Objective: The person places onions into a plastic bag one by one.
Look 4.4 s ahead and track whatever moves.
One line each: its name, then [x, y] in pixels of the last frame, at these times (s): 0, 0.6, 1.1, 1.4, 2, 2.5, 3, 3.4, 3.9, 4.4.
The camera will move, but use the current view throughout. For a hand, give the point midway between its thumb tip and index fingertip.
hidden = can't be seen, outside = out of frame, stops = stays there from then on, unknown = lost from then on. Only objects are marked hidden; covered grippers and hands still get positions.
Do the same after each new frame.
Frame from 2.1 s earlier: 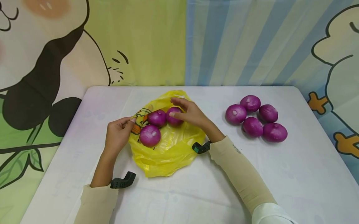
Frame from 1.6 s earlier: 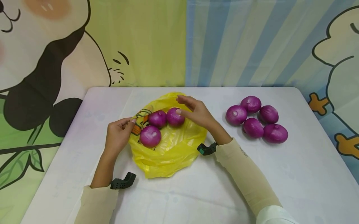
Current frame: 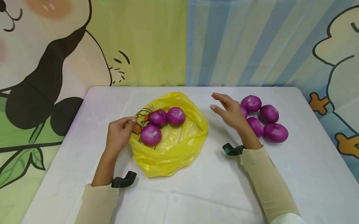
purple onion: [242, 113] [242, 113] [235, 115] [231, 116] [221, 119] [217, 113] [215, 108] [208, 104] [194, 100] [177, 105]
right hand: [212, 99] [230, 98] [231, 100] [226, 103] [216, 108] [214, 110] [213, 105] [205, 101] [192, 98] [174, 102]

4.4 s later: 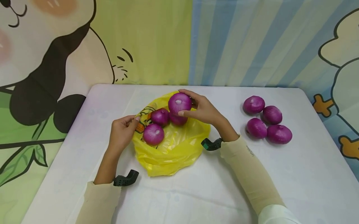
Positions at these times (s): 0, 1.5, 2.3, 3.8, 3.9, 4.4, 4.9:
purple onion: [180, 105] [174, 142] stops
right hand: [177, 101] [163, 114] [171, 108] [218, 112] [221, 114] [242, 116] [255, 115]

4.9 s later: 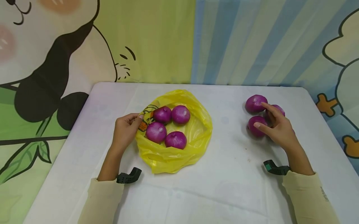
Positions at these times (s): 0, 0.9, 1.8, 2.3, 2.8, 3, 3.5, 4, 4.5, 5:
purple onion: [257, 126] [255, 125] [251, 122] [243, 117] [236, 109] [233, 106] [214, 98] [198, 95] [183, 95] [175, 96]
right hand: [258, 114] [249, 119] [247, 115] [237, 110] [231, 101] [228, 97] [208, 91] [192, 89] [179, 91] [169, 92]

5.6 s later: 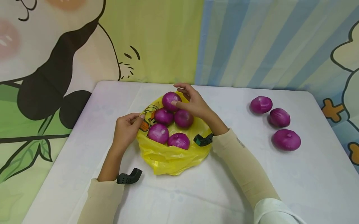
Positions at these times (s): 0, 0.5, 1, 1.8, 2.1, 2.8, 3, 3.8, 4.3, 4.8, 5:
purple onion: [172, 101] [180, 109] stops
right hand: [173, 94] [181, 90] [196, 90] [226, 95] [242, 96] [265, 101] [269, 106] [295, 121] [289, 127] [289, 129] [286, 130]

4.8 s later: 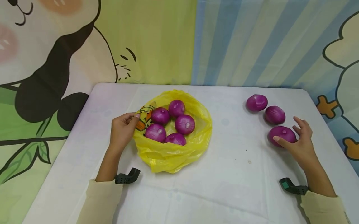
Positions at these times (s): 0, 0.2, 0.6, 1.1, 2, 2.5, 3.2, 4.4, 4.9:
large purple onion: [282, 136] [283, 136] [282, 136] [270, 125] [253, 117] [240, 107] [209, 102] [175, 105] [169, 123]
right hand: [284, 126] [282, 127] [279, 128] [269, 117] [252, 110] [237, 101] [205, 96] [168, 102] [164, 110]

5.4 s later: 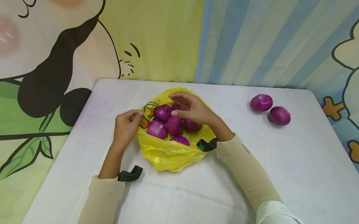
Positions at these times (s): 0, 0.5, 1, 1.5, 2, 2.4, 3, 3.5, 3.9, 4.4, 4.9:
right hand: [170, 105] [178, 102] [189, 99] [206, 99] [219, 101] [231, 101] [272, 103] [296, 102] [291, 104] [278, 108] [277, 107]

